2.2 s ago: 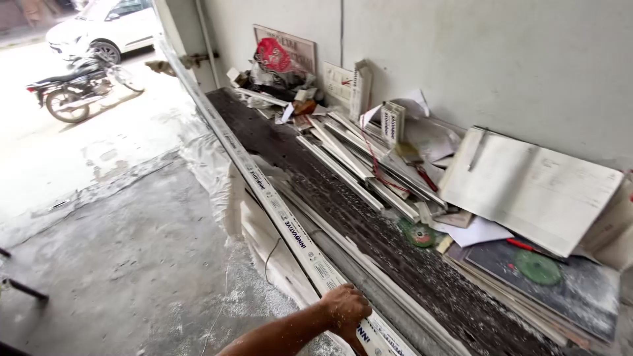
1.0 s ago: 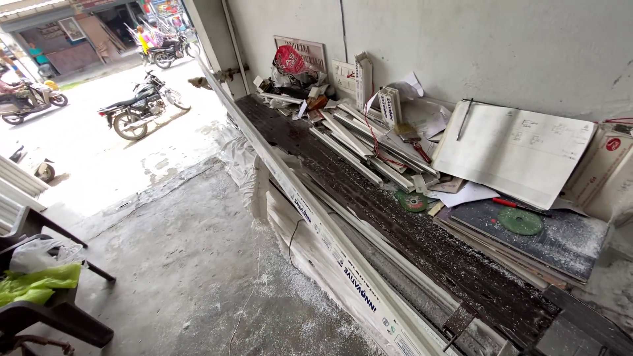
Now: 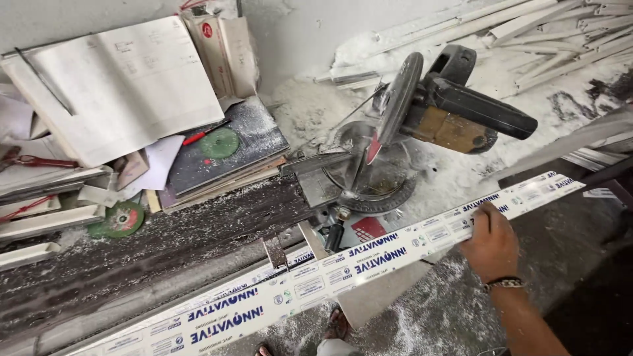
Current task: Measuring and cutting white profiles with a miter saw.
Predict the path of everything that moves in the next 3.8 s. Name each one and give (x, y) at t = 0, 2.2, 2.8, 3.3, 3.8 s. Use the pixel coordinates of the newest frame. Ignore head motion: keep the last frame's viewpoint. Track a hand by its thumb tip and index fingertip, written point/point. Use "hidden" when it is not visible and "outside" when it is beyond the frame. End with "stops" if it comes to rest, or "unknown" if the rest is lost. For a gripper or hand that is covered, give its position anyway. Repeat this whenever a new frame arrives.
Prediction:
long white printed profile: (237, 311) (162, 276) (191, 255) (213, 247) (213, 247)
black marker with red end: (210, 130) (212, 146) (223, 140) (321, 221) (419, 302)
red marker cap: (193, 138) (192, 143) (208, 135) stops
right hand: (464, 231)/(479, 217) (194, 146)/(214, 151) (216, 135)/(232, 141) unknown

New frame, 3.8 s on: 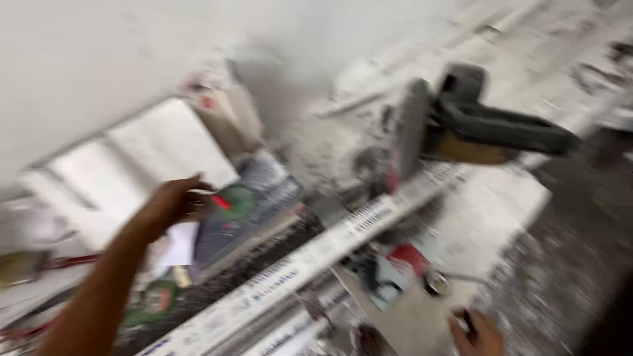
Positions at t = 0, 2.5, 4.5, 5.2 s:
black marker with red end: (468, 323) (449, 250) (464, 238) (280, 315)
tape measure: (435, 283) (389, 264) outside outside
right hand: (453, 319)/(459, 310) (437, 236)/(431, 237) (475, 223)/(458, 222) (282, 320)/(264, 302)

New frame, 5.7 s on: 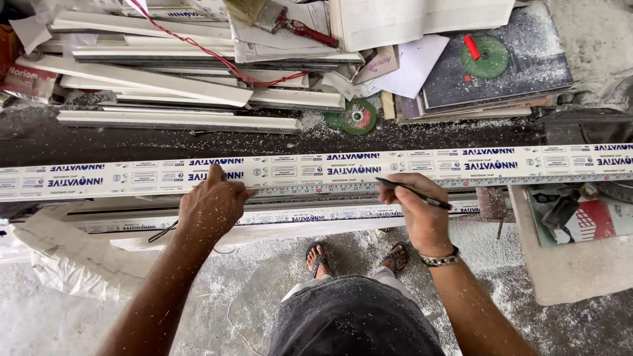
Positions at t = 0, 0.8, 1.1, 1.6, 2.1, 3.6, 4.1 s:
black marker with red end: (415, 194) (327, 189) (326, 190) (325, 189) (327, 188) (442, 206) (449, 221)
tape measure: (226, 198) (225, 197) (224, 197) (224, 197) (223, 197) (225, 194) (248, 199)
left hand: (254, 192)/(242, 197) (248, 189)/(242, 194) (249, 189)/(241, 193) (249, 189)/(240, 196) (249, 190)/(240, 196) (252, 190)/(241, 193) (268, 196)/(255, 205)
right hand: (400, 189)/(391, 179) (307, 186)/(306, 184) (306, 187)/(306, 186) (304, 186)/(304, 184) (306, 186)/(305, 183) (449, 184)/(430, 183) (468, 194)/(459, 203)

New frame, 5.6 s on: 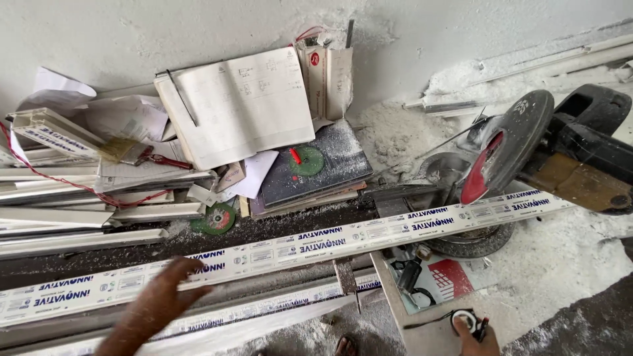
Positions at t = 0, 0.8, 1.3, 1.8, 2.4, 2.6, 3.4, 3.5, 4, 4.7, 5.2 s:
long white printed profile: (257, 258) (251, 256) (241, 253) (293, 225) (297, 223) (297, 224) (304, 225) (304, 225) (308, 223) (327, 218) (322, 218)
black marker with red end: (483, 329) (459, 312) (531, 273) (619, 146) (631, 129) (630, 128) outside (625, 139) (620, 143) outside (616, 137)
tape measure: (464, 322) (473, 322) (480, 321) stops
miter saw: (539, 148) (539, 148) (539, 148) (549, 165) (535, 158) (527, 158) (528, 163) (525, 165) (511, 161) (521, 167) (516, 163)
right hand: (452, 322)/(461, 325) (480, 300)/(445, 293) (522, 235)/(529, 228) (588, 129)/(618, 121) (596, 122)/(621, 116) (595, 120)/(620, 117) (593, 129)/(614, 123) (590, 136)/(610, 130) (586, 140)/(611, 133) (593, 126)/(613, 118) (583, 137)/(609, 127)

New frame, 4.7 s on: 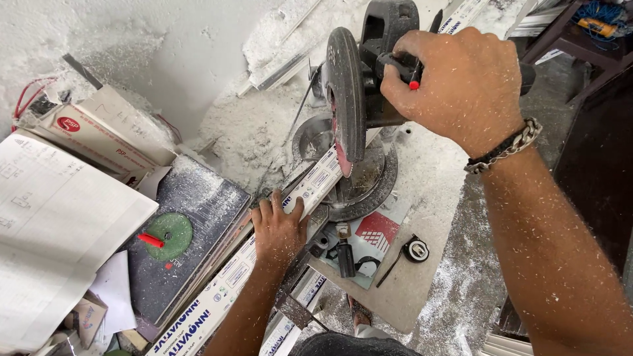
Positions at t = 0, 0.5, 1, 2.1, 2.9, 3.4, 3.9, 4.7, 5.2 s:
long white printed profile: (226, 285) (224, 312) (235, 310) (277, 283) (349, 297) (341, 296) (314, 294) (271, 343) (374, 286)
cut length of white profile: hidden hidden hidden hidden hidden hidden hidden (418, 131) (563, 5)
black marker with red end: (422, 57) (413, 67) (411, 103) (403, 124) (405, 141) (404, 161) (404, 174) (482, 28) outside
miter saw: (371, 87) (370, 90) (372, 103) (370, 119) (369, 123) (372, 133) (369, 136) (382, 43) (360, 59)
left hand: (306, 218)/(298, 199) (305, 218)/(297, 199) (306, 217)/(299, 198) (306, 213)/(299, 195) (307, 214)/(301, 197) (307, 214)/(301, 196) (307, 214)/(301, 196) (309, 220)/(300, 204) (370, 153)/(358, 130)
right hand: (389, 69)/(400, 50) (388, 82)/(403, 57) (385, 109)/(398, 102) (380, 130)/(391, 116) (385, 147)/(397, 130) (383, 167)/(393, 145) (380, 181)/(390, 158) (449, 9)/outside (451, 37)/outside

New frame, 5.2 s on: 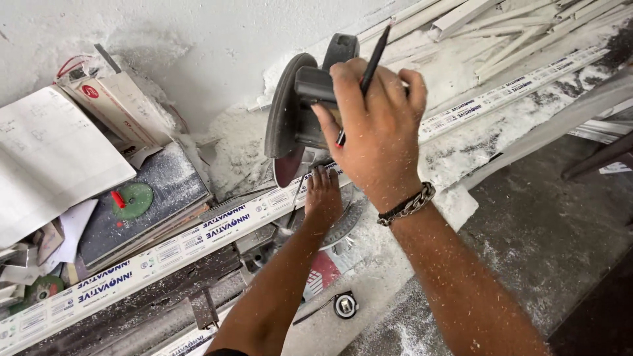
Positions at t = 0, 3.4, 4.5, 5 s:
long white printed profile: (148, 265) outside hidden hidden
black marker with red end: (366, 81) (431, 288) hidden hidden
miter saw: (312, 104) (368, 129) hidden hidden
left hand: (335, 192)/(331, 168) (176, 311)/(139, 281) unknown
right hand: (322, 101)/(344, 66) (420, 264)/(414, 268) unknown

